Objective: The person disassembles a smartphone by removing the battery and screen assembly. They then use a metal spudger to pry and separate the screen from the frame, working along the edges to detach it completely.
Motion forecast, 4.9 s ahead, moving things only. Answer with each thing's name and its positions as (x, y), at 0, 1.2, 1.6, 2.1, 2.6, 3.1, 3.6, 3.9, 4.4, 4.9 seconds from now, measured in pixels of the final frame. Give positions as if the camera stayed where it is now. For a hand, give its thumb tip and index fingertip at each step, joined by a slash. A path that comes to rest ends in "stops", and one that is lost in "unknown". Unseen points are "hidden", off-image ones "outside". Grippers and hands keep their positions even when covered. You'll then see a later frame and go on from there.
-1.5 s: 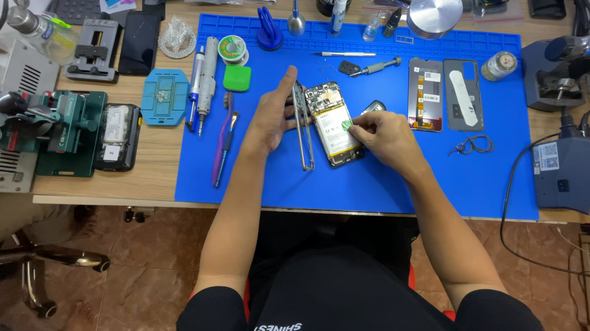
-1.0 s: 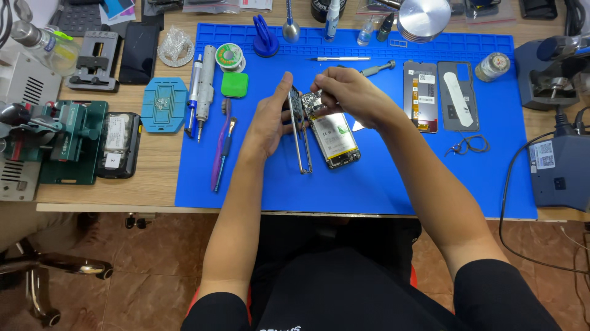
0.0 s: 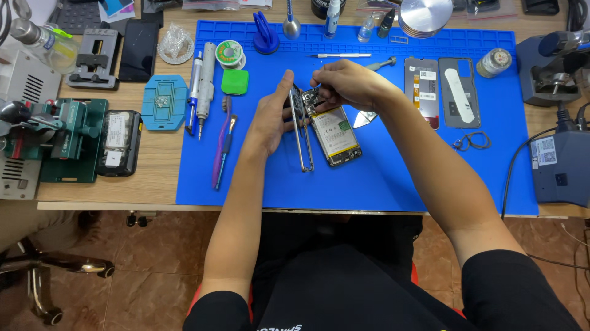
smartphone body with exposed circuit board: (333, 129) (332, 119) (388, 107) (384, 117) (409, 118) (396, 121) (370, 116) (364, 114) stops
hollow phone mid-frame: (302, 129) (290, 131) (290, 127) (302, 129) (294, 130) stops
silver phone battery with yellow edges: (336, 132) (334, 124) (389, 113) (387, 123) (411, 122) (400, 127) (373, 125) (367, 124) stops
metal spudger with black grip: (364, 118) (364, 118) (364, 118) (364, 118) (377, 113) (371, 122) hidden hidden hidden hidden
left hand: (291, 77)/(305, 98) (270, 81)/(305, 91) (267, 79)/(303, 87) (285, 83)/(296, 81) (373, 127)/(362, 110) (367, 126)/(354, 112) (360, 119)/(361, 106) (357, 117)/(357, 102) (358, 115)/(361, 96) (359, 115)/(365, 97)
right hand: (313, 79)/(313, 92) (321, 144)/(352, 91) (368, 129)/(413, 82) (370, 142)/(408, 92) (389, 141)/(434, 97) (375, 147)/(421, 101) (387, 132)/(389, 115) (429, 96)/(404, 110) (406, 68)/(393, 104) (398, 62)/(399, 96)

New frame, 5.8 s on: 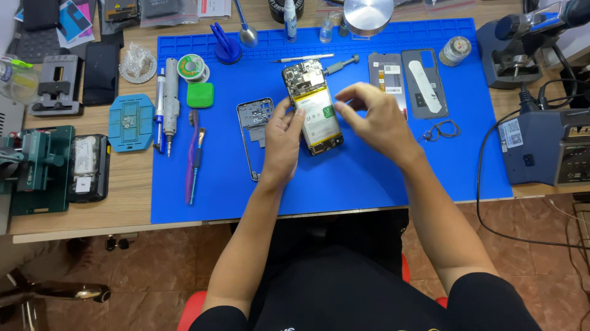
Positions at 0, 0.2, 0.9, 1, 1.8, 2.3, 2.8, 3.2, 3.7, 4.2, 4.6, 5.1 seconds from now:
smartphone body with exposed circuit board: (313, 108) (314, 101) (317, 105) (317, 106) (283, 113) (207, 103) (209, 103) (238, 104) (265, 109) (275, 110) stops
hollow phone mid-frame: (257, 138) (257, 138) (257, 138) (257, 138) (257, 138) (265, 140) (282, 128) (401, 87) (425, 84) stops
silver phone battery with yellow edges: (316, 116) (317, 109) (320, 111) (321, 112) (292, 123) (219, 111) (221, 111) (248, 114) (272, 119) (283, 119) (287, 120) (285, 124)
left hand: (305, 114)/(302, 97) (319, 120)/(304, 91) (327, 127)/(308, 91) (329, 128)/(308, 92) (306, 115)/(302, 102) (225, 99)/(216, 84) (228, 103)/(218, 85) (257, 107)/(251, 89) (283, 111)/(279, 95) (296, 114)/(290, 97) (298, 112)/(295, 96) (296, 110)/(289, 102)
right hand: (338, 111)/(339, 105) (329, 121)/(328, 108) (327, 118)/(327, 117) (326, 116)/(328, 118) (316, 112)/(314, 114) (279, 152)/(293, 153) (308, 139)/(318, 143) (427, 104)/(427, 113) (450, 95)/(453, 103) (295, 127)/(308, 114) (304, 115)/(311, 118) (306, 114)/(309, 113)

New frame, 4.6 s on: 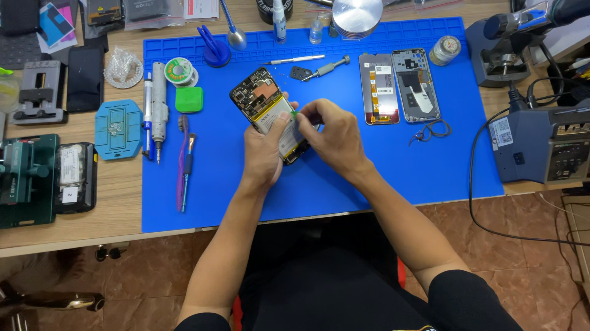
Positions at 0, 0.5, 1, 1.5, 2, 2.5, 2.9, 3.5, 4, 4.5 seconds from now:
smartphone body with exposed circuit board: (272, 116) (268, 118) (266, 121) (278, 114) (313, 144) (300, 107) (296, 106) (288, 123) (285, 130) (287, 125)
silver phone battery with yellow edges: (279, 125) (277, 129) (276, 132) (294, 118) (319, 139) (300, 92) (295, 91) (292, 114) (288, 120) (288, 121)
left hand: (290, 117)/(287, 100) (288, 114)/(281, 106) (291, 113)/(282, 110) (273, 108)/(276, 95) (311, 139)/(321, 127) (296, 115)/(296, 91) (291, 111)/(297, 108) (298, 108)/(289, 117) (296, 109)/(298, 113) (296, 107)/(297, 109)
right hand: (297, 120)/(304, 123) (298, 119)/(301, 117) (290, 131)/(292, 128) (313, 107)/(311, 103) (305, 122)/(306, 121) (285, 109)/(301, 116) (288, 116)/(301, 121) (290, 130)/(298, 131) (287, 124)/(291, 143) (290, 120)/(301, 139)

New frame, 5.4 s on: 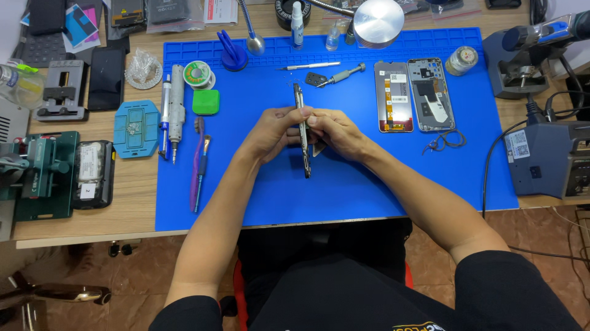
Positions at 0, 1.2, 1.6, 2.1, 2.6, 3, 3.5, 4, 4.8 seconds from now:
smartphone body with exposed circuit board: (302, 130) (301, 131) (301, 129) (302, 133) (291, 132) (294, 128) (283, 117) (290, 116) (285, 114)
silver phone battery with yellow edges: (305, 124) (305, 118) (304, 121) (305, 130) (310, 124) (311, 117) (315, 99) (315, 97) (374, 122)
left hand: (312, 114)/(316, 118) (312, 114)/(315, 121) (310, 112)/(315, 121) (312, 117)/(318, 121) (296, 113)/(315, 120) (299, 106)/(317, 115) (264, 88)/(301, 91) (294, 105)/(299, 100) (289, 109)/(285, 102)
right hand: (309, 126)/(323, 143) (290, 136)/(305, 149) (302, 124)/(311, 146) (302, 129)/(315, 149) (313, 119)/(327, 141) (318, 117)/(332, 138) (317, 105)/(339, 96) (295, 107)/(309, 85) (382, 125)/(366, 110)

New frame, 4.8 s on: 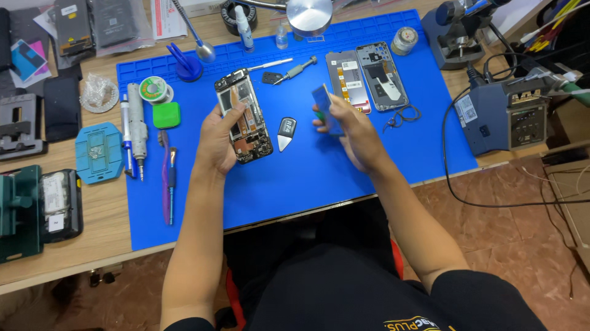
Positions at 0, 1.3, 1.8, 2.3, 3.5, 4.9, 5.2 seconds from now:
smartphone body with exposed circuit board: (243, 116) (264, 125) (273, 126) (262, 116) (259, 115) (252, 117) (254, 116)
silver phone battery with yellow edges: (326, 109) (393, 134) stops
left hand: (245, 110)/(242, 104) (258, 122)/(260, 106) (201, 98)/(263, 108) (272, 145)/(256, 96) (275, 137)/(248, 99) (264, 129)/(262, 113) (264, 132)/(261, 108)
right hand: (333, 111)/(318, 101) (347, 134)/(348, 123) (290, 142)/(296, 137) (273, 144)/(269, 126) (265, 124)/(273, 127) (264, 142)/(275, 134) (265, 127)/(277, 126)

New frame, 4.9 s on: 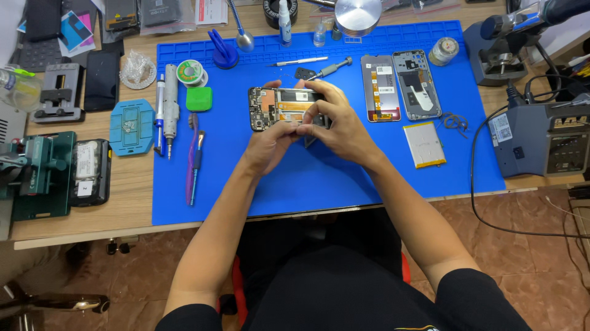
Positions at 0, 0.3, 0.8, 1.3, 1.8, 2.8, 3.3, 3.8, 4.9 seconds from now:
smartphone body with exposed circuit board: (289, 109) (289, 109) (289, 108) (278, 106) (283, 105) (284, 105) (287, 96) (284, 102) (284, 104)
left hand: (301, 122)/(302, 106) (299, 126)/(299, 101) (299, 123)/(296, 94) (293, 114)/(284, 88) (295, 124)/(268, 78) (291, 111)/(294, 89) (297, 117)/(309, 90) (292, 116)/(301, 93) (299, 114)/(296, 81)
right hand: (296, 135)/(307, 129) (298, 121)/(309, 122) (303, 108)/(313, 111) (316, 104)/(320, 84) (302, 128)/(314, 124) (309, 107)/(319, 107) (298, 119)/(303, 106) (301, 107)/(301, 108) (287, 102)/(299, 110)

